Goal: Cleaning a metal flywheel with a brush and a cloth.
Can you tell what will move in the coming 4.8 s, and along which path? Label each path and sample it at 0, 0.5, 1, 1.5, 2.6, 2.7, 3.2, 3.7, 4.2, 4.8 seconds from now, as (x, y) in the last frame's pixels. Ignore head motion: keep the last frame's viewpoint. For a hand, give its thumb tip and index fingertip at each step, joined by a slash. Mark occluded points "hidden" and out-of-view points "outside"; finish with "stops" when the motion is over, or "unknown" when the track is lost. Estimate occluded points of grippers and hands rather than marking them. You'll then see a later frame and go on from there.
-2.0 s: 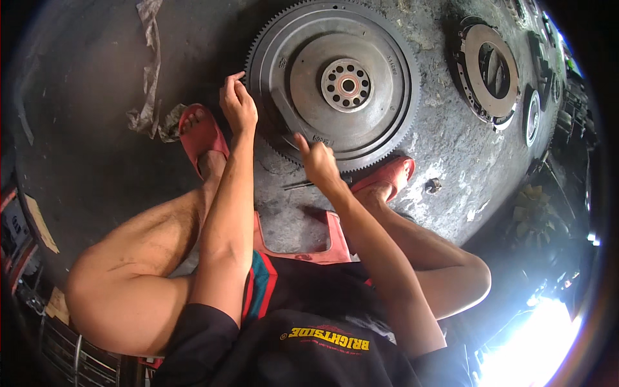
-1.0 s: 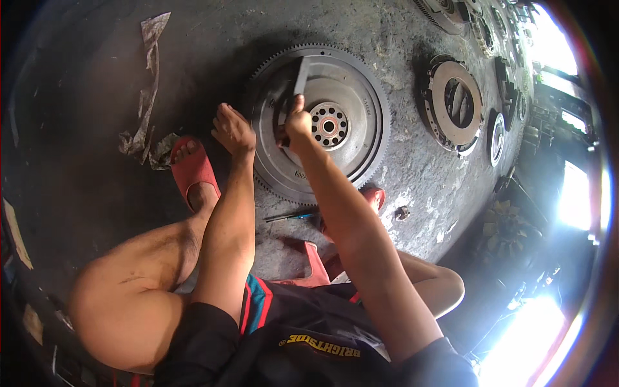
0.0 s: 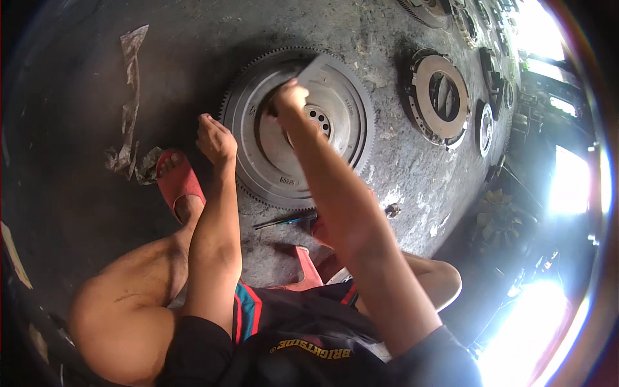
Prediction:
wire brush with dark handle: (306, 74) (377, 112) (289, 78) (374, 115) (358, 158) (351, 177) (349, 89) (359, 172) (357, 94) (370, 126)
left hand: (238, 103)/(235, 101) (221, 111)/(220, 112) (219, 112)/(217, 114) (216, 112)/(215, 115) (217, 107)/(214, 105) (219, 109)/(217, 110) (217, 109)/(215, 110) (227, 108)/(224, 108) (216, 110)/(213, 111) (222, 111)/(220, 112)
right hand: (313, 74)/(314, 87) (395, 124)/(397, 131) (321, 83)/(323, 83) (386, 127)/(388, 134) (355, 178)/(356, 182) (347, 191)/(343, 200) (358, 108)/(362, 116) (365, 191)/(364, 198) (359, 106)/(353, 132) (374, 137)/(364, 158)

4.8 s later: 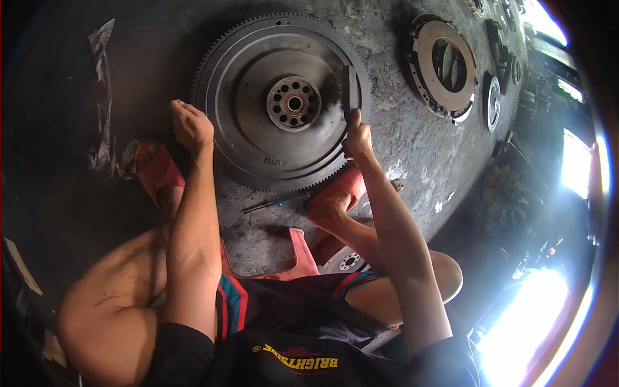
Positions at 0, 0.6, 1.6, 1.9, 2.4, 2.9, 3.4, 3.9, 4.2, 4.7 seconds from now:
wire brush with dark handle: (353, 95) (294, 52) (258, 108) (269, 129) (343, 153) (338, 130) (331, 138) (278, 106) (280, 106) (298, 94)
left hand: (186, 101)/(185, 101) (186, 99)/(184, 98) (185, 100)/(184, 99) (185, 99)/(186, 100) (187, 96)/(181, 97) (220, 99)/(205, 80) stops
right hand: (358, 107)/(349, 130) (308, 82)/(314, 82) (275, 131)/(281, 139) (285, 150)/(288, 159) (352, 172)/(349, 177) (328, 153)/(346, 128) (322, 168)/(337, 142) (283, 142)/(289, 115) (285, 146)/(294, 116) (292, 134)/(305, 103)

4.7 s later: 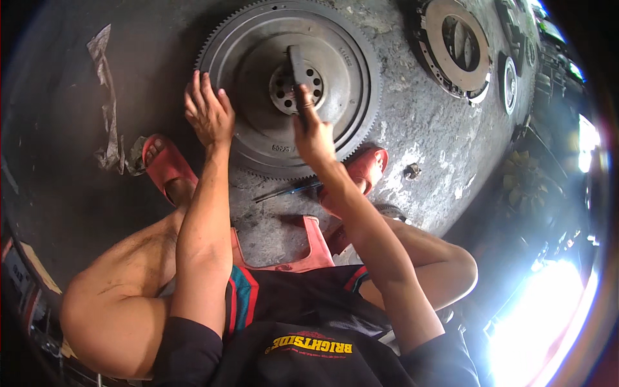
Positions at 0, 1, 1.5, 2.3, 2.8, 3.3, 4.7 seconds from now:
wire brush with dark handle: (299, 79) (261, 99) (343, 47) (389, 107) (289, 160) stops
small crumpled dirty cloth scrap: (412, 171) (412, 171) (412, 171) (412, 171) (412, 171) (402, 174) (299, 10)
right hand: (297, 121)/(308, 88) (283, 140)/(278, 110) (341, 68)/(355, 49) (379, 127)/(390, 119) (380, 145)/(387, 137) (399, 174)/(402, 171) (299, 23)/(300, 22)

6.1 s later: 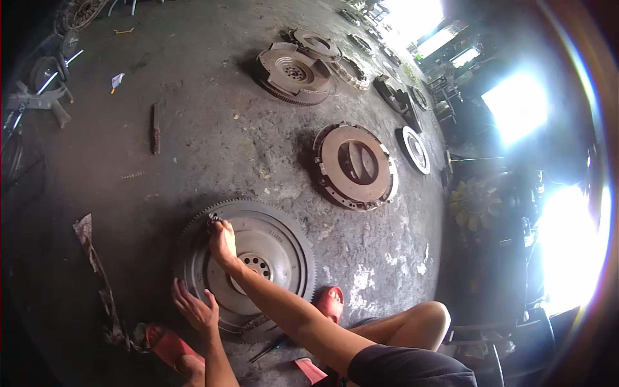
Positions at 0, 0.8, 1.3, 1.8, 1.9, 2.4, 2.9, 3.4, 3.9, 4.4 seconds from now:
wire brush with dark handle: (247, 326) (247, 326) (247, 326) (247, 326) (247, 326) (247, 326) (247, 326) (247, 326) (278, 326) (258, 305)
small crumpled dirty cloth scrap: (214, 221) (223, 307) (258, 232) (196, 282) (205, 286) (221, 297) (256, 203) (348, 223) stops
left hand: (203, 292)/(180, 280) (193, 322)/(179, 318) (180, 286)/(173, 282) (158, 289)/(160, 285) (163, 288)/(166, 284) (164, 289)/(167, 285) (147, 294)/(151, 289) (186, 286)/(174, 283) (182, 288)/(174, 284) (181, 289)/(173, 286)
right hand: (213, 230)/(210, 227) (239, 321)/(233, 321) (259, 235)/(258, 230) (213, 312)/(207, 310) (223, 315)/(217, 314) (230, 323)/(219, 315) (255, 209)/(254, 201) (297, 312)/(286, 295) (301, 319)/(291, 306) (281, 316)/(286, 308)

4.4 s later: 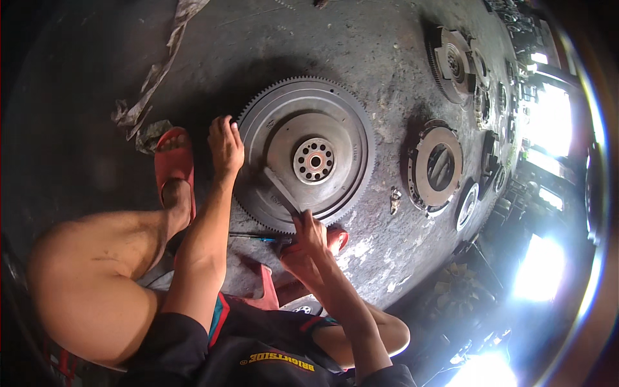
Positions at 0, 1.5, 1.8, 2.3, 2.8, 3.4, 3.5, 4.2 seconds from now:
wire brush with dark handle: (285, 193) (345, 90) (288, 79) (345, 86) (236, 78) (380, 203) (365, 213) hidden
left hand: (235, 125)/(230, 116) (233, 126)/(230, 122) (229, 127)/(225, 123) (230, 127)/(227, 124) (228, 129)/(223, 125) (222, 121)/(218, 122) (223, 119)/(217, 120) (221, 116)/(213, 116)
right hand: (294, 219)/(303, 216) (329, 103)/(328, 122) (287, 103)/(299, 120) (365, 94)/(375, 108) (231, 76)/(259, 79) (367, 219)/(360, 225) (351, 226)/(340, 236) (443, 134)/(429, 146)

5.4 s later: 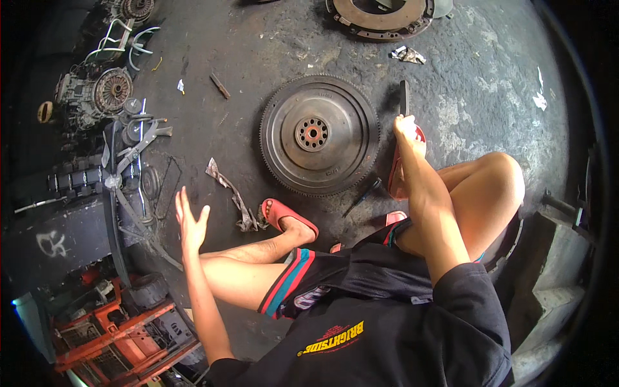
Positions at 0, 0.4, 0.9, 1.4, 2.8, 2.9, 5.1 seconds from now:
left hand: (208, 208)/(185, 187) (210, 277)/(191, 266) (243, 245)/(236, 222) (276, 218)/(278, 197) (305, 177)/(309, 169) (303, 167)/(308, 158) (206, 262)/(216, 249)
right hand: (401, 118)/(408, 121) (409, 114)/(417, 110) (394, 124)/(397, 118) (341, 106)/(343, 100) (366, 120)/(359, 121) (375, 108)/(367, 109) (335, 148)/(330, 135)

